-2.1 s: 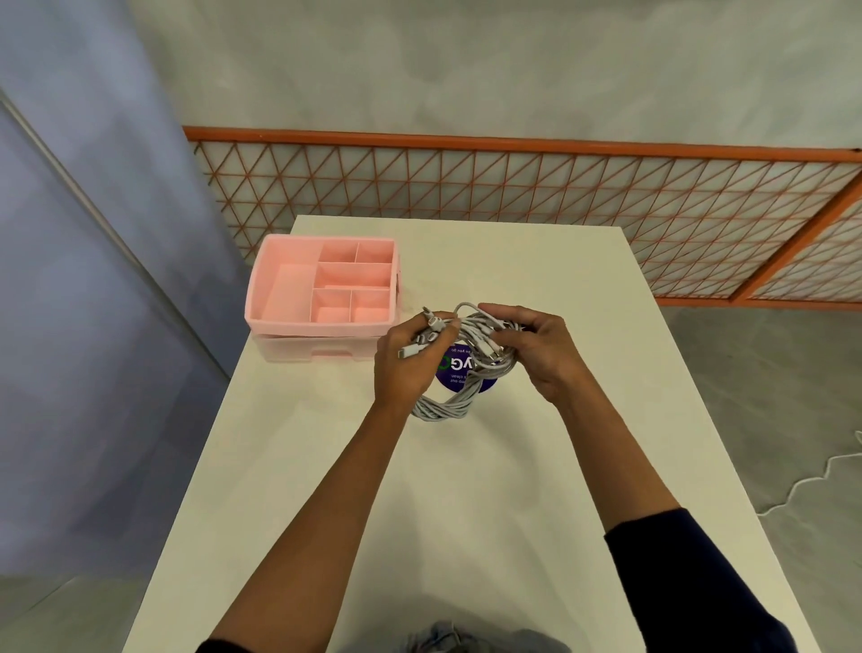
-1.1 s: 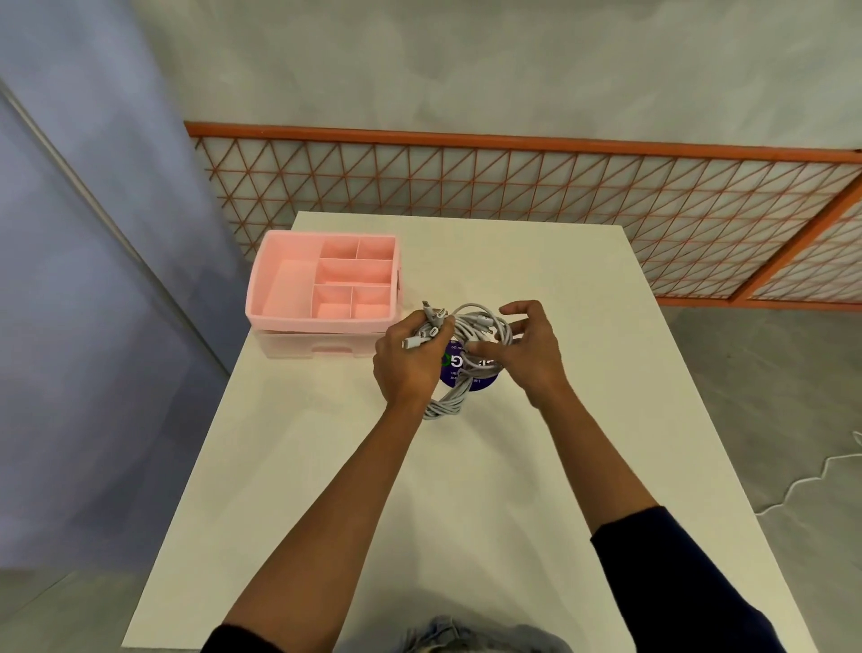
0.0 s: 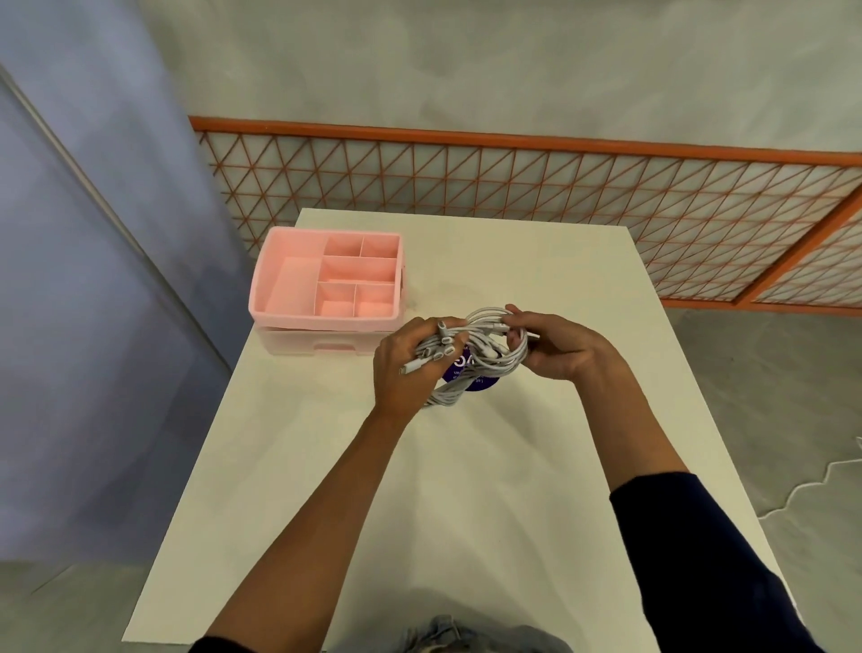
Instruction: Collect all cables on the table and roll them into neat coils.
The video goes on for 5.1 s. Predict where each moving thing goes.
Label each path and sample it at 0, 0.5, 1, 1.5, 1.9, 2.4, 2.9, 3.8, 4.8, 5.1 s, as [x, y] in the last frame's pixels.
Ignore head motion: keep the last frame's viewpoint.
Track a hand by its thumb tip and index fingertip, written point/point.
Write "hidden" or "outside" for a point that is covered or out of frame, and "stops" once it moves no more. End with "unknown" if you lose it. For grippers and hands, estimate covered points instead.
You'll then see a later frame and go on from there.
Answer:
bundle of white cables: [466, 353] [460, 365] [447, 395] [436, 405] [457, 355] [433, 336] [430, 337] [453, 329] [442, 338] [431, 336]
left hand: [459, 337]/[461, 322] [469, 344]/[466, 332] [444, 350]/[444, 360] [481, 327]/[453, 343] [436, 342]/[422, 332] [404, 310]/[420, 338] [395, 309]/[403, 327] [417, 297]/[428, 311] [408, 307]/[415, 341] [403, 311]/[401, 341]
right hand: [503, 324]/[502, 310] [479, 317]/[483, 307] [477, 349]/[465, 355] [438, 391]/[439, 392] [471, 348]/[465, 367] [459, 334]/[435, 353] [475, 316]/[483, 319] [558, 279]/[524, 313] [511, 330]/[458, 350] [495, 318]/[458, 335]

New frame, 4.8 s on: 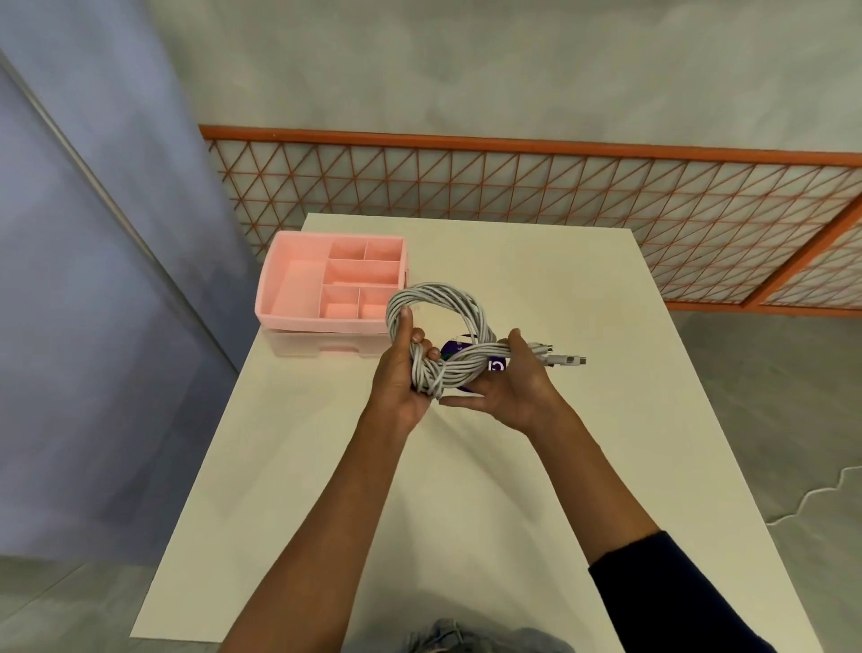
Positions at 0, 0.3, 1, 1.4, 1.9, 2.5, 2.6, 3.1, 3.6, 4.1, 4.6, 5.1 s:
bundle of white cables: [443, 338] [432, 336] [430, 326] [427, 324] [412, 325] [411, 335] [409, 337] [429, 333] [437, 352] [453, 335] [451, 342] [452, 351]
left hand: [410, 307]/[416, 341] [405, 311]/[403, 341] [405, 303]/[401, 331] [401, 298]/[401, 327] [374, 301]/[385, 330] [379, 312]/[384, 343] [378, 313]/[382, 345] [394, 315]/[416, 344] [424, 336]/[411, 357] [397, 338]/[419, 330] [428, 340]/[430, 337] [427, 332]/[431, 341]
right hand: [512, 330]/[460, 351] [496, 319]/[459, 335] [436, 359]/[417, 356] [437, 354]/[425, 359] [433, 365]/[424, 359] [452, 356]/[434, 349] [463, 339]/[439, 346] [449, 348]/[445, 354] [450, 360]/[448, 350] [465, 345]/[461, 331] [457, 327]/[440, 338] [472, 335]/[460, 334]

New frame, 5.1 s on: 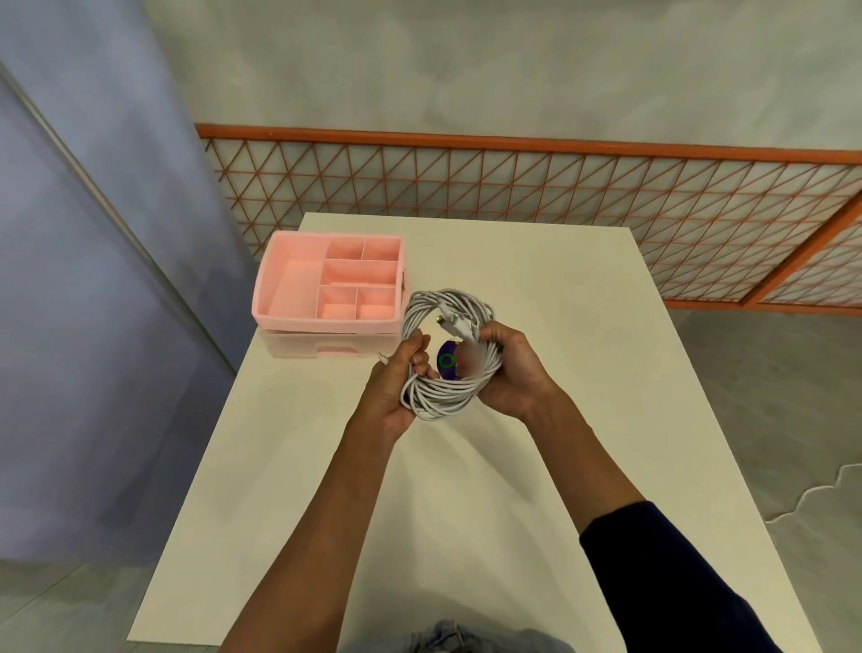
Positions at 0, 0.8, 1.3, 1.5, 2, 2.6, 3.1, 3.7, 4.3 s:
bundle of white cables: [450, 351] [453, 345] [442, 331] [442, 333] [412, 321] [422, 327] [433, 322] [445, 334] [445, 333]
left hand: [425, 333]/[428, 342] [440, 336]/[429, 336] [419, 319]/[409, 311] [416, 321]/[411, 309] [392, 321]/[377, 313] [404, 329]/[391, 324] [417, 324]/[401, 325] [431, 332]/[432, 318] [424, 340]/[422, 326]
right hand: [470, 336]/[458, 335] [487, 301]/[473, 340] [463, 344]/[465, 351] [444, 350]/[437, 359] [440, 342]/[457, 340] [474, 319]/[474, 306] [468, 316]/[469, 299] [450, 310]/[460, 296] [493, 291]/[484, 290]

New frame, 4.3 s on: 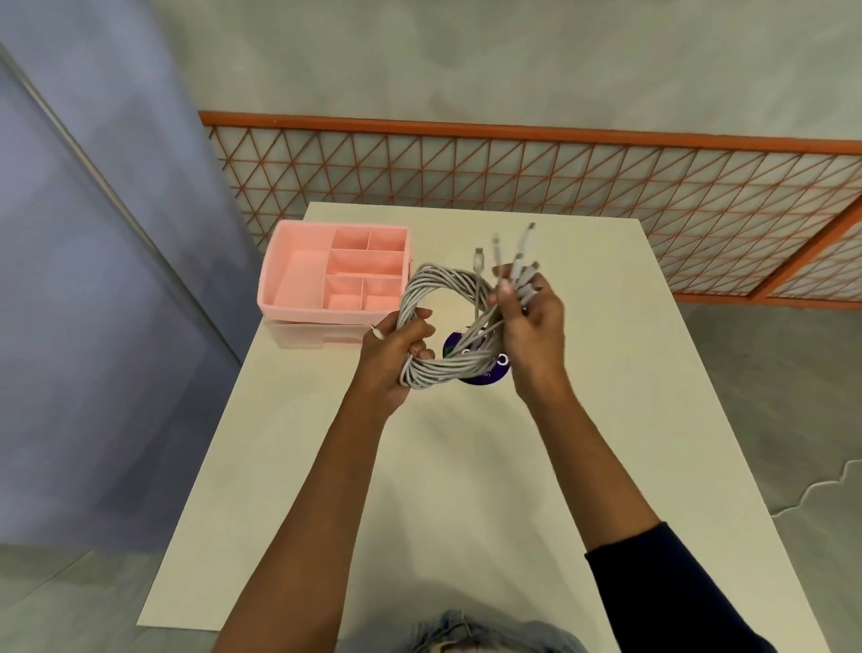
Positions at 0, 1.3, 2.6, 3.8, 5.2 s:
left hand: [430, 332]/[429, 317] [438, 310]/[458, 315] [406, 299]/[410, 307] [417, 282]/[435, 313] [381, 281]/[425, 324]
right hand: [502, 282]/[492, 282] [532, 278]/[524, 290] [500, 282]/[509, 295] [469, 271]/[486, 302] [514, 284]/[490, 321]

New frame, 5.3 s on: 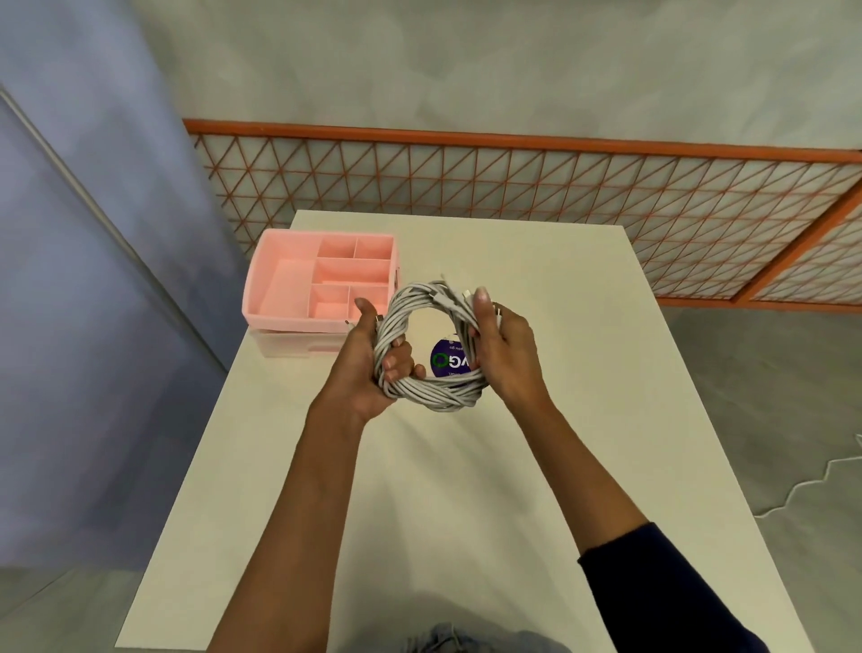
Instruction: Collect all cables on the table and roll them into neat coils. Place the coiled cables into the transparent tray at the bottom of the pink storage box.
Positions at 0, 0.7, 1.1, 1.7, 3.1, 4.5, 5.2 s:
bundle of white cables: [432, 346] [444, 362] [451, 397] [486, 396] stops
transparent plastic drawer tray: [310, 345] [310, 345] [310, 345] [310, 345] [320, 339] [315, 373] [315, 373]
left hand: [360, 292]/[396, 342] [444, 327]/[423, 355] [442, 377]/[418, 393] [467, 385]/[471, 380] [260, 327]/[240, 330] [264, 367]/[255, 360] [479, 394]/[447, 378]
right hand: [481, 288]/[471, 336] [461, 334]/[475, 321] [451, 373]/[465, 347] [501, 365]/[510, 380] [385, 329]/[405, 325] [425, 370]/[427, 382] [511, 392]/[542, 403]

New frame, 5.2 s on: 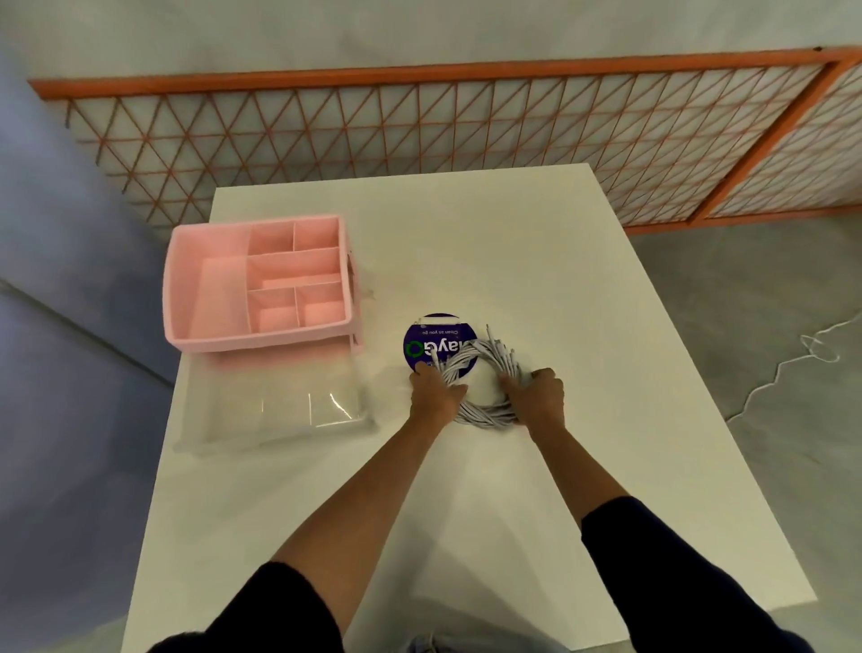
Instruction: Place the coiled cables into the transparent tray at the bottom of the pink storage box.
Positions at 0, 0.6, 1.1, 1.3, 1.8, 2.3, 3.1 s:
bundle of white cables: [480, 384] [404, 380] [284, 406] [279, 393] [282, 389] [274, 379] [274, 379]
left hand: [465, 384]/[426, 369] [381, 391]/[362, 390] [256, 402]/[249, 413] [252, 388]/[245, 400] [251, 394]/[243, 385] [151, 429]/[172, 434] [202, 401]/[189, 396]
right hand: [499, 376]/[531, 380] [420, 386]/[440, 381] [309, 396]/[332, 401] [300, 385]/[322, 389] [303, 390]/[330, 382] [323, 448]/[370, 388] [329, 395]/[363, 364]

